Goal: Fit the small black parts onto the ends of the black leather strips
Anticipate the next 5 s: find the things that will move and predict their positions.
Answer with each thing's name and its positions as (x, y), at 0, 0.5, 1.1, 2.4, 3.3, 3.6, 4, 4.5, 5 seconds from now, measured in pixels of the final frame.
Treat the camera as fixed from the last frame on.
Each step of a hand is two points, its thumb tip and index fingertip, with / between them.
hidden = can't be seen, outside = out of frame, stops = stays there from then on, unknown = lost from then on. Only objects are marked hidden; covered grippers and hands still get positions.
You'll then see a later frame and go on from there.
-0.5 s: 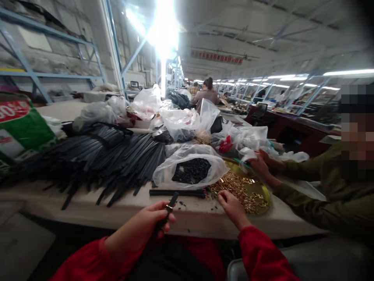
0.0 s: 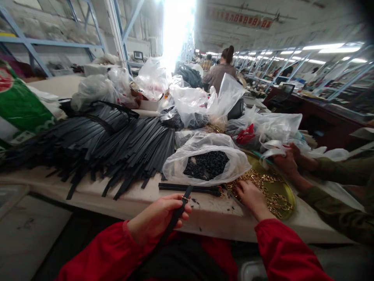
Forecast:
black leather strip with gold buckle: (177, 214) (190, 182) (191, 174) (193, 187) (193, 189) (195, 190) (195, 191) (193, 194) (197, 198)
small black keeper loop: hidden hidden hidden (202, 190) (205, 191) (203, 194) (200, 198) (196, 204) (196, 205)
left hand: (188, 203)/(188, 200) (195, 182)/(196, 185) (192, 180)/(192, 186) (198, 193)/(197, 202) (196, 197)/(199, 193) (195, 196)/(194, 195) (198, 199)/(195, 199) (195, 203)/(197, 203) (199, 206)/(199, 206)
right hand: (238, 186)/(237, 184) (238, 180)/(238, 180) (208, 163)/(208, 165) (206, 185)/(199, 187) (203, 191)/(203, 195) (211, 191)/(201, 197) (202, 199)/(198, 201) (199, 200)/(204, 205) (199, 202)/(201, 204)

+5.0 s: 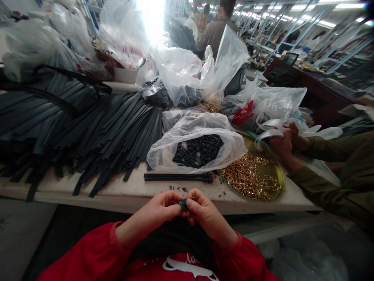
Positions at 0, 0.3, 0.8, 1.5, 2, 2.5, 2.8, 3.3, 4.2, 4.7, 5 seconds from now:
black leather strip with gold buckle: (182, 205) (183, 212) (183, 217) (173, 199) (176, 184) (170, 183) stops
black leather strip: hidden hidden hidden hidden hidden (116, 149) (174, 190) (167, 196) (180, 205) (178, 202) (177, 199)
small black keeper loop: (183, 205) (184, 212) (184, 218) (194, 199) hidden hidden hidden hidden hidden hidden hidden
small black keeper loop: hidden hidden hidden hidden hidden hidden hidden hidden (198, 177) (206, 173) (204, 177)
left hand: (186, 207)/(187, 205) (186, 212)/(189, 210) (181, 219)/(189, 211) (182, 199)/(180, 201) (144, 157)/(144, 158) (126, 145)/(123, 146) (183, 200)/(173, 205) (176, 187)/(185, 175) (192, 192)/(197, 197) (186, 196)/(191, 198) (191, 191)/(195, 193)
right hand: (187, 201)/(190, 202) (187, 210)/(189, 211) (188, 219)/(190, 223) (201, 197)/(197, 192) (201, 186)/(206, 177) (205, 189)/(205, 181) (206, 170)/(204, 166) (193, 153)/(192, 152) (198, 179)/(201, 179) (205, 175)/(208, 176) (202, 179)/(205, 179)

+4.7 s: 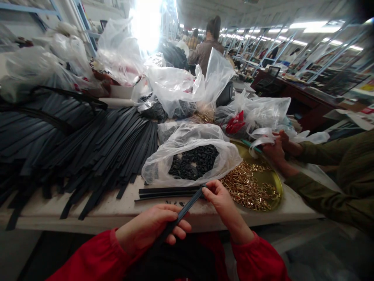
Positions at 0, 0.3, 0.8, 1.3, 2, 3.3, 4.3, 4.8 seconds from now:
black leather strip: (175, 221) (173, 218) (176, 221) (178, 221) (182, 213) (190, 216) (193, 215) (187, 209)
small black keeper loop: (203, 186) (202, 191) (198, 198) (198, 199) (189, 209) hidden hidden hidden
left hand: (183, 214)/(188, 216) (188, 208)/(192, 209) (186, 211)/(188, 215) (185, 218)/(192, 218) (183, 214)/(182, 225) (197, 223)/(196, 229) (192, 215)/(191, 223) (192, 210)/(189, 218)
right hand: (202, 188)/(205, 189) (199, 193)/(203, 193) (203, 196)/(204, 199) (200, 199)/(200, 194) (192, 212)/(192, 207) (196, 218)/(194, 213) (231, 174)/(231, 176) (232, 176)/(228, 178)

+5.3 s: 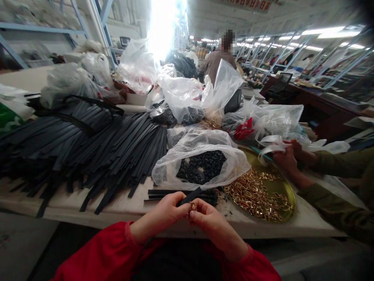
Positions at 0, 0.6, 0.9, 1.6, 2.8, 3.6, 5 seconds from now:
black leather strip: (185, 201) (184, 206) (186, 211) (186, 215) (189, 209) (174, 199) (180, 207)
small gold buckle: (193, 207) (196, 201) (194, 208) (187, 214) (186, 208) hidden (188, 207)
small black keeper loop: hidden hidden hidden hidden hidden (200, 165) (190, 204)
left hand: (192, 205)/(187, 211) (186, 207)/(183, 220) (191, 217)/(190, 218) (191, 218)/(185, 221) (189, 212)/(182, 216) (183, 196)/(182, 201) (186, 208)/(186, 216)
right hand: (191, 210)/(191, 211) (200, 201)/(200, 201) (196, 207)/(197, 207) (191, 216)/(191, 219) (188, 209)/(189, 214) (202, 167)/(201, 168) (190, 206)/(186, 205)

